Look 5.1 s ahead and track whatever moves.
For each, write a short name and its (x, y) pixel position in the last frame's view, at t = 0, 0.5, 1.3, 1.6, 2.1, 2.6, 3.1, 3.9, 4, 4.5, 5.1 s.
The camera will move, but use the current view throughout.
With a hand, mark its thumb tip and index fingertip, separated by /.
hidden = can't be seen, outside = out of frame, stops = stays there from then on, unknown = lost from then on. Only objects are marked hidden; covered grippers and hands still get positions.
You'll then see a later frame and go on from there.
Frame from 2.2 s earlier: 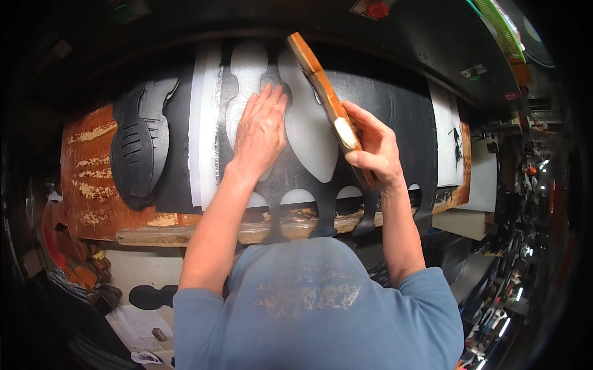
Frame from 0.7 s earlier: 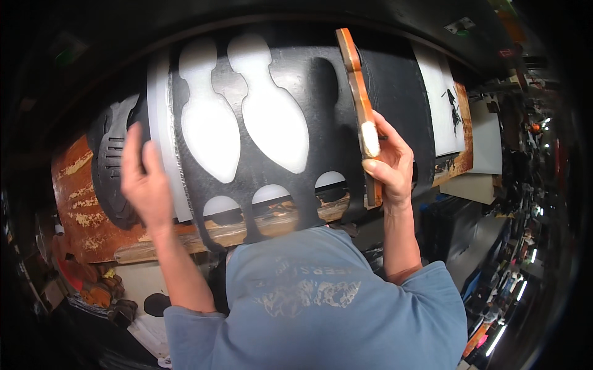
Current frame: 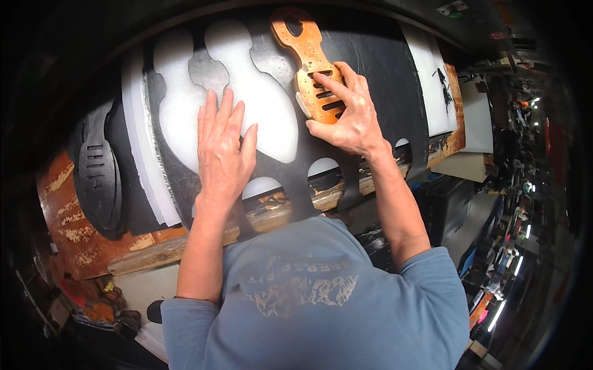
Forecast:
orange sole-shaped cutting die: (313, 74) (310, 83) hidden hidden hidden (313, 98) (313, 70) (389, 97) (390, 98) (389, 111) (357, 92)
worn wooden sliding board: (283, 211) (289, 202) (310, 159) (305, 159) (290, 155) (284, 186) (298, 200) stops
black slotted rubber sole: hidden hidden hidden hidden hidden hidden hidden (369, 100) (370, 102) (374, 104) (94, 162)
left hand: (249, 130)/(239, 106) (264, 206)/(266, 203) (253, 190)/(250, 202) (255, 190)/(251, 204) (262, 191)/(256, 204) (278, 197)/(269, 207) (276, 89)/(274, 67) (387, 199)/(391, 127) (386, 201)/(395, 133) (348, 172)/(352, 164) (84, 231)/(76, 226)
right hand: (313, 124)/(316, 78) (305, 131)/(338, 87) (441, 122)/(433, 120) (386, 136)/(388, 143) (385, 136)/(386, 143) (361, 132)/(372, 114) (317, 126)/(322, 74) (416, 137)/(371, 101) (418, 141)/(370, 103) (423, 152)/(378, 105) (347, 144)/(363, 104)

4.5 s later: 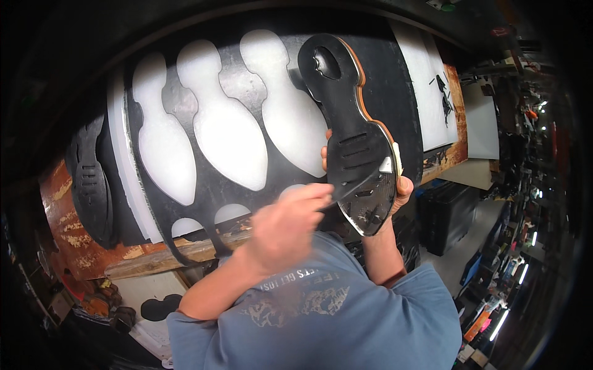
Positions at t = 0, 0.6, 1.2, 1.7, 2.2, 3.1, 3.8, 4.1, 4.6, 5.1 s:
orange sole-shaped cutting die: (367, 131) (337, 109) (342, 111) (472, 122) (427, 109) (422, 117) (410, 116) (345, 90) (339, 89) (337, 101)
worn wooden sliding board: (250, 236) (250, 236) (250, 236) (250, 236) (250, 236) (250, 236) (250, 236) (250, 236) (250, 236) (328, 213)
black slotted rubber sole: (347, 125) (90, 178) (93, 186) stops
left hand: (309, 204)/(314, 196) (82, 241)/(75, 236) (236, 147)/(226, 116) (213, 149)/(208, 122) (258, 124)/(243, 85) (387, 159)/(402, 132) (291, 100)/(287, 72) (277, 95)/(277, 66) (288, 95)/(287, 67) (297, 207)/(301, 205)
right hand: (403, 180)/(357, 123) (326, 165)/(343, 122) (338, 171)/(357, 122) (489, 161)/(472, 115) (411, 129)/(439, 113) (434, 129)/(449, 120) (392, 147)/(412, 110) (335, 140)/(347, 97) (330, 139)/(343, 95) (347, 141)/(365, 116)

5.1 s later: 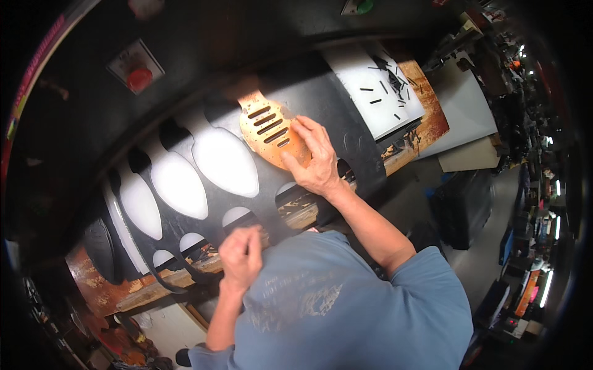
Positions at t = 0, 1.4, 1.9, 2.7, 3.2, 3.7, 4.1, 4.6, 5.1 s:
orange sole-shaped cutting die: (266, 122) hidden (280, 142) (272, 113) (321, 102) (327, 119) (320, 137) (302, 123) (301, 127)
worn wooden sliding board: (283, 227) (289, 207) (288, 217) (257, 226) stops
black slotted rubber sole: hidden hidden hidden hidden (308, 114) (309, 124) (289, 129) (192, 162) (102, 227)
left hand: (251, 227)/(255, 224) (253, 212)/(246, 220) (259, 217)/(253, 226) (245, 140)/(234, 118) (292, 158)/(258, 116) (321, 190)/(318, 161) (262, 206)/(263, 191) (168, 212)/(163, 199) (102, 253)/(97, 252)
right hand: (285, 155)/(295, 126) (342, 156)/(346, 162) (336, 157)/(340, 158) (283, 157)/(269, 113) (347, 137)/(317, 101) (358, 143)/(314, 122) (370, 158)/(315, 132) (313, 183)/(308, 134) (309, 181)/(299, 134)

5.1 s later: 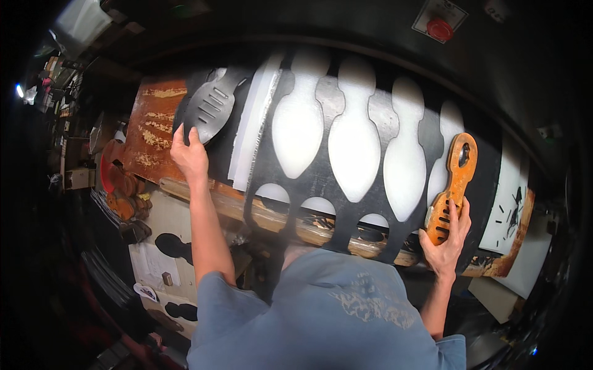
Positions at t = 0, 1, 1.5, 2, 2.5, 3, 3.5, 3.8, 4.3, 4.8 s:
orange sole-shaped cutting die: (452, 192) (501, 225) (494, 211) (477, 182) (471, 174) (470, 181) hidden hidden hidden (466, 194)
worn wooden sliding board: (315, 231) (315, 231) (315, 231) (315, 231) (315, 231) (379, 240) (393, 224) (402, 233) (401, 236) (402, 252)
black slotted rubber sole: (211, 104) (220, 117) stops
left hand: (195, 127)/(188, 121) (460, 239)/(473, 207) (462, 190)/(471, 168) (433, 212)/(446, 196) (425, 213)/(436, 203) (395, 245)/(397, 247) (396, 233)/(389, 236) (399, 232)/(390, 233) (399, 236)/(393, 233) (394, 245)/(392, 243)
right hand: (425, 234)/(452, 200) (492, 258)/(504, 222) (488, 242)/(499, 209) (463, 215)/(481, 184) (456, 206)/(483, 180) (458, 206)/(485, 190) (522, 222)/(519, 223) (472, 244)/(470, 247) (467, 238)/(466, 241) (470, 243)/(472, 244)

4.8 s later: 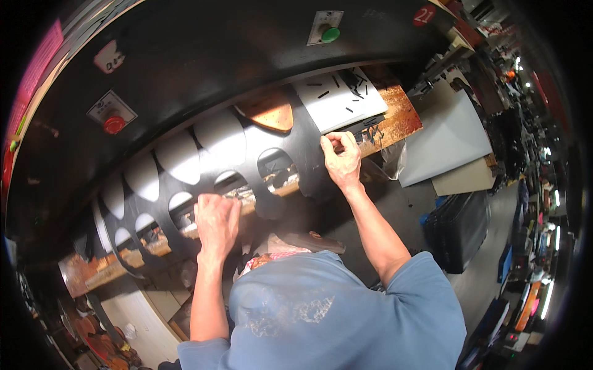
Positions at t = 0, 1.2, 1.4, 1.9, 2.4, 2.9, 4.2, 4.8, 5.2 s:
orange sole-shaped cutting die: (268, 110) (299, 85) (290, 97) (303, 96) (293, 99) (295, 98) (307, 94) (312, 88) (309, 92)
worn wooden sliding board: (255, 203) (212, 234) stops
black slotted rubber sole: hidden (289, 87) (276, 94) (187, 117) (203, 119) (241, 138) (147, 160) (77, 202) (86, 203)
left hand: (237, 204)/(234, 204) (267, 125)/(247, 95) (303, 154)/(278, 103) (161, 154)/(172, 149) (183, 170)/(181, 151) (225, 193)/(229, 167) (132, 196)/(135, 185) (80, 226)/(70, 226) (80, 218)/(69, 227)
right hand: (322, 139)/(325, 137) (308, 105)/(301, 88) (296, 121)/(291, 105) (316, 113)/(306, 101) (289, 141)/(295, 102) (290, 140)/(296, 102) (307, 135)/(310, 100) (316, 127)/(315, 95) (310, 131)/(313, 98)

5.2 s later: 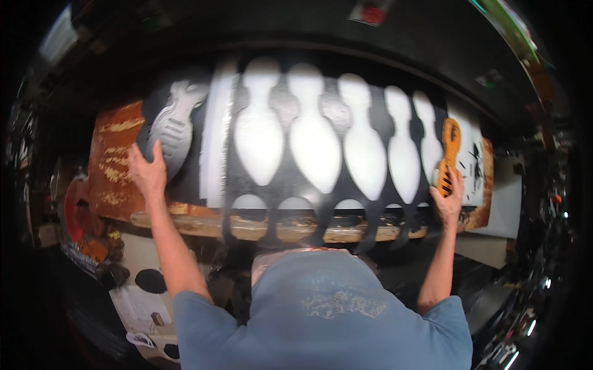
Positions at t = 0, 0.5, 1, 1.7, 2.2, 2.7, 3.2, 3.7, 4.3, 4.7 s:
orange sole-shaped cutting die: (448, 159) (445, 158) (444, 158) (455, 166) (408, 144) (406, 143) (407, 145) (408, 145) (295, 118) (298, 126)
large black rubber sheet: (343, 157) (343, 157) (347, 151) (348, 128) (327, 155) (328, 157) (322, 158) (328, 149) stops
left hand: (157, 141)/(132, 143) (373, 120)/(354, 98) (386, 117)/(362, 98) (370, 173)/(360, 173) (363, 241)/(359, 233) (242, 139)/(232, 123) (229, 131)/(222, 122) (270, 138)/(261, 109) (264, 139)/(254, 109) (258, 134)/(250, 109)
right hand: (433, 190)/(449, 168) (427, 190)/(445, 168) (426, 190)/(442, 167) (448, 195)/(457, 171) (399, 187)/(412, 154) (397, 188)/(409, 153) (401, 189)/(412, 156) (400, 191)/(411, 157) (314, 170)/(301, 130) (316, 177)/(323, 129)

